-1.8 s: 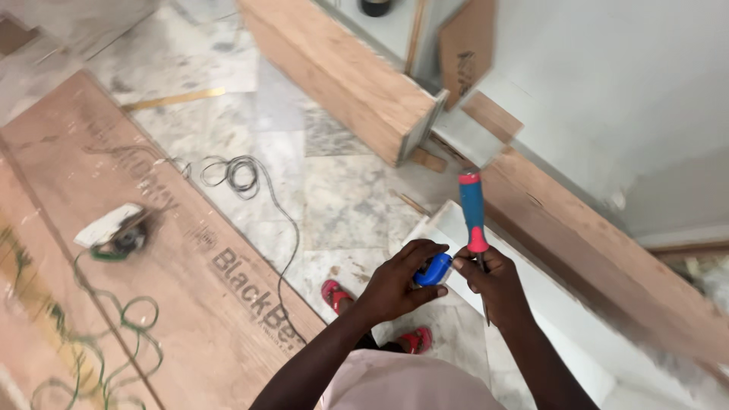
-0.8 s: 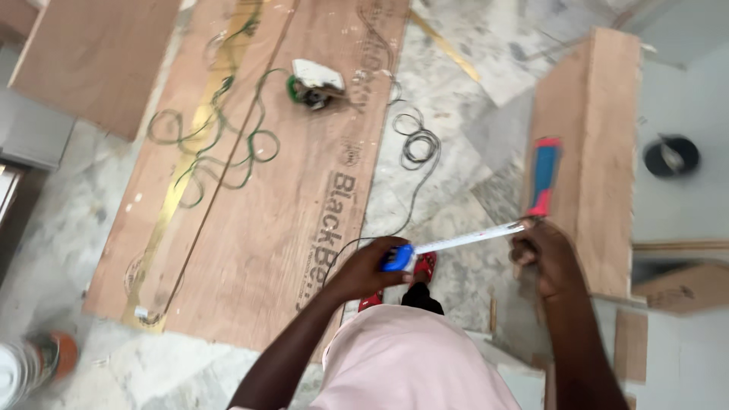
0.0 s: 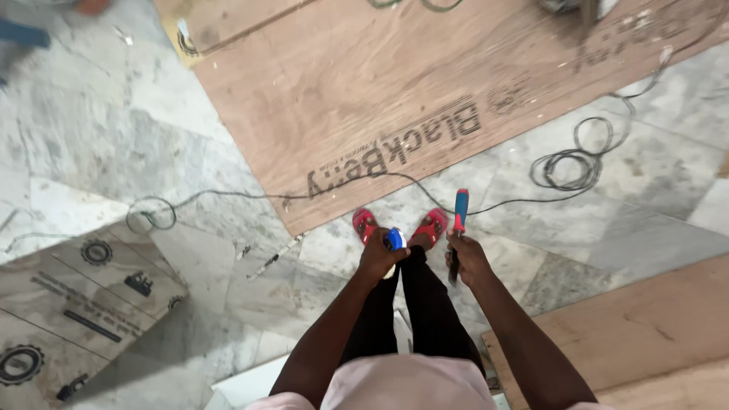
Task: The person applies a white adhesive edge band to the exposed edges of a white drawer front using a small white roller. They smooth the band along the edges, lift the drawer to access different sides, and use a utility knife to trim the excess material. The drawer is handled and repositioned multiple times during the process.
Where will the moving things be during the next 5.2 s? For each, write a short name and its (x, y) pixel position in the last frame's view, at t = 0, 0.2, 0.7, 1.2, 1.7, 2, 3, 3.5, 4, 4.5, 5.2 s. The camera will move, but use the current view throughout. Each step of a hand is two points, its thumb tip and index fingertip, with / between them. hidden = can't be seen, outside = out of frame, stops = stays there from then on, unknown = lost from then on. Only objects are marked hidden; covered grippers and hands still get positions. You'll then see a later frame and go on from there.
blue tape measure: (394, 239) (377, 210) (358, 150) (339, 133) (356, 128) (356, 128) (356, 128) hidden hidden hidden hidden
chisel with blue and red handle: (458, 231) (451, 204) (451, 188) (444, 154) (381, 190) (381, 190) (381, 190) (381, 190) hidden hidden hidden
crumpled ball of masking tape: (390, 271) hidden hidden hidden (380, 191) (392, 206) hidden hidden outside outside hidden
left hand: (409, 252)/(390, 232) (392, 216)/(369, 206) (369, 155)/(349, 145) (344, 143)/(329, 133) (377, 181)/(381, 179) (391, 203)/(394, 191) (396, 360)/(408, 366) outside outside outside outside
right hand: (448, 231)/(449, 240) (432, 198)/(430, 202) (429, 183)/(426, 183) (422, 164)/(420, 156) (398, 132)/(410, 116) (398, 181)/(403, 177) (397, 387)/(431, 382) outside outside outside outside

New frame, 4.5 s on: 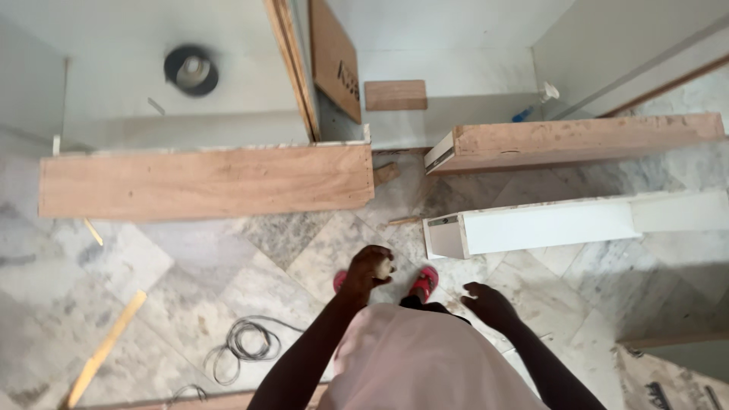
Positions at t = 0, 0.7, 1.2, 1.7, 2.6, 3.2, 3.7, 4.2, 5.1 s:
crumpled ball of masking tape: (383, 269) hidden hidden (412, 144) (422, 116) (470, 105) (492, 103) hidden hidden
white drawer with plywood front and metal slides: (575, 142) (575, 142) (575, 142) (518, 138) (541, 126) (562, 137) (563, 148) (578, 117) (568, 89)
left hand: (380, 255)/(385, 252) (408, 199)/(408, 194) (454, 134)/(452, 124) (428, 149)/(428, 146) (442, 130)/(438, 127) (493, 125)/(479, 125) (523, 115)/(507, 117) (543, 98)/(545, 71) (645, 55)/(621, 35)
right hand: (461, 299)/(464, 286) (512, 226)/(501, 226) (500, 174)/(493, 176) (454, 151)/(450, 157) (461, 149)/(453, 162) (521, 157)/(503, 168) (552, 171)/(531, 173) (611, 136)/(598, 133) (692, 85)/outside

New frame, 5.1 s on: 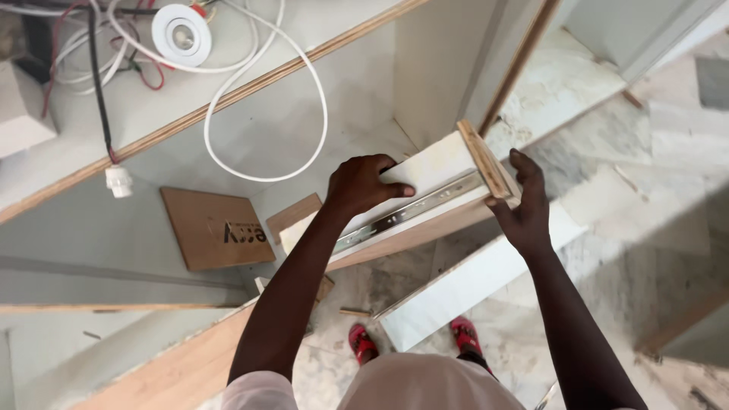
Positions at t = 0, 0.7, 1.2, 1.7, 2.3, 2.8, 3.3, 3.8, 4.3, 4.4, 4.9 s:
white drawer with plywood front and metal slides: (404, 205) (435, 187) (442, 175) (431, 172) (332, 291) outside outside outside outside outside outside
left hand: (414, 197)/(393, 174) (439, 177)/(406, 159) (366, 227)/(337, 225) (347, 257)/(321, 256) outside outside outside outside outside outside outside
right hand: (484, 196)/(516, 158) (535, 78)/(520, 108) (541, 55)/(523, 92) (526, 45)/(498, 63) (390, 140)/(366, 163) (285, 333)/(279, 345) outside outside outside outside (180, 402)/(188, 394)

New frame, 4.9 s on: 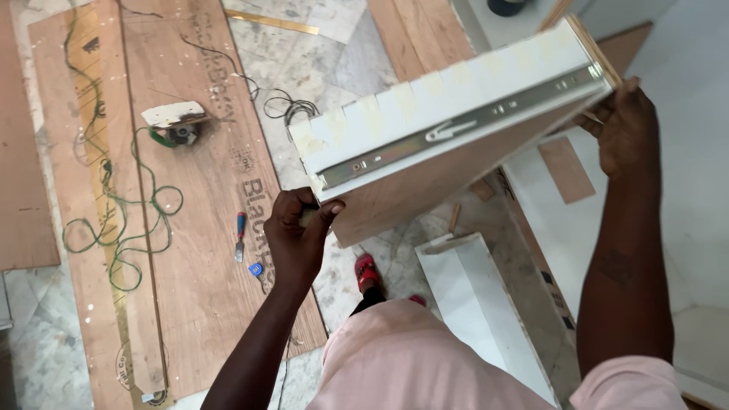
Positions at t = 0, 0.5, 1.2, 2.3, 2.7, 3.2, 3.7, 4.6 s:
crumpled ball of masking tape: (308, 216) (417, 248) hidden hidden hidden hidden hidden outside
white drawer with plywood front and metal slides: (450, 131) (531, 138) (515, 185) (475, 263) (481, 289) (484, 325) (506, 355) (496, 328)
left hand: (340, 206)/(324, 209) (447, 257)/(430, 249) (455, 303)/(473, 282) (453, 138)/(454, 121) (430, 169)/(418, 154) (368, 242)/(348, 239) (364, 292)/(341, 293) outside
right hand: (638, 83)/(598, 84) (536, 230)/(582, 178) (452, 292)/(507, 278) outside outside outside/(644, 401) outside/(670, 398) outside

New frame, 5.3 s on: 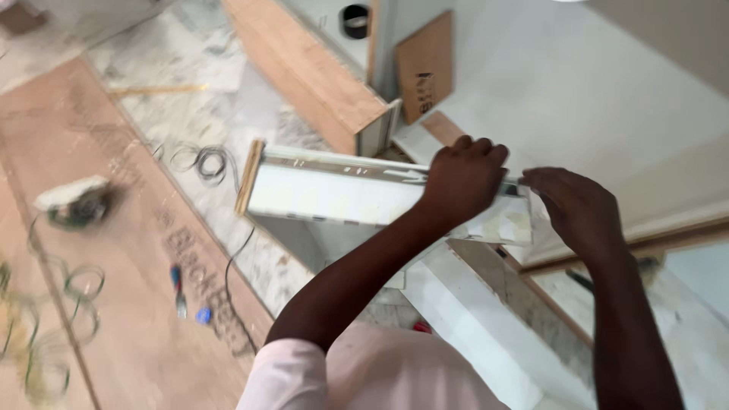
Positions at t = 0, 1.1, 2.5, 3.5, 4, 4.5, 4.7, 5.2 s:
crumpled ball of masking tape: hidden hidden hidden (509, 164) (489, 154) (471, 144) (468, 144) (474, 146)
white drawer with plywood front and metal slides: (382, 203) (403, 192) (379, 196) (413, 200) (410, 195) (401, 196) stops
left hand: (506, 176)/(497, 166) (496, 156)/(485, 155) (500, 161)/(484, 160) (509, 127)/(503, 120) (501, 118)/(478, 150) (504, 134)/(472, 146) (500, 130)/(470, 146) (509, 133)/(479, 144)
right hand: (542, 194)/(526, 181) (540, 181)/(538, 180) (458, 225)/(451, 225) (489, 164)/(492, 155) (566, 169)/(550, 164) (523, 201)/(518, 194) stops

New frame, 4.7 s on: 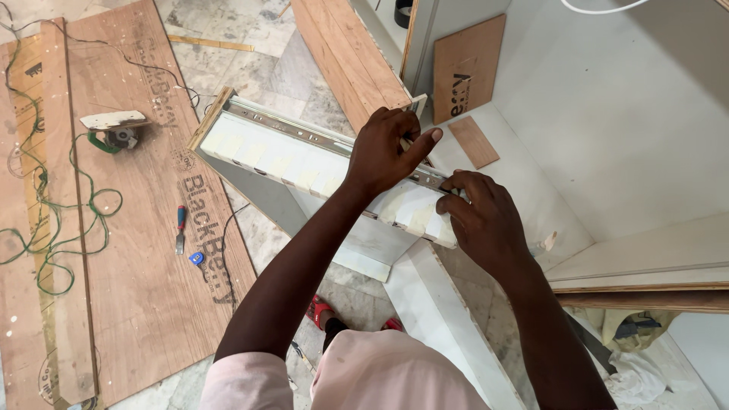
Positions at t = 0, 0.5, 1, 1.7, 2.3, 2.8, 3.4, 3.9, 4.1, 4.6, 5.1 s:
crumpled ball of masking tape: (407, 142) (410, 145) (408, 147) (413, 147) (414, 148) (415, 148) (415, 149) (415, 149) (416, 148) (418, 149) (427, 154)
left hand: (438, 134)/(412, 146) (443, 138)/(418, 144) (441, 146)/(416, 149) (439, 150)/(422, 146) (441, 150)/(423, 147) (443, 149)/(424, 146) (443, 150)/(424, 146) (442, 150)/(423, 147) (442, 151)/(422, 148) (445, 151)/(425, 146) (449, 154)/(430, 150)
right hand: (452, 211)/(447, 206) (458, 212)/(447, 204) (458, 213)/(452, 207) (475, 230)/(461, 220) (467, 229)/(464, 217) (468, 227)/(468, 217) (472, 225)/(466, 215) (469, 229)/(464, 215) (466, 230)/(467, 220) (464, 226)/(468, 216) (459, 229)/(465, 213)

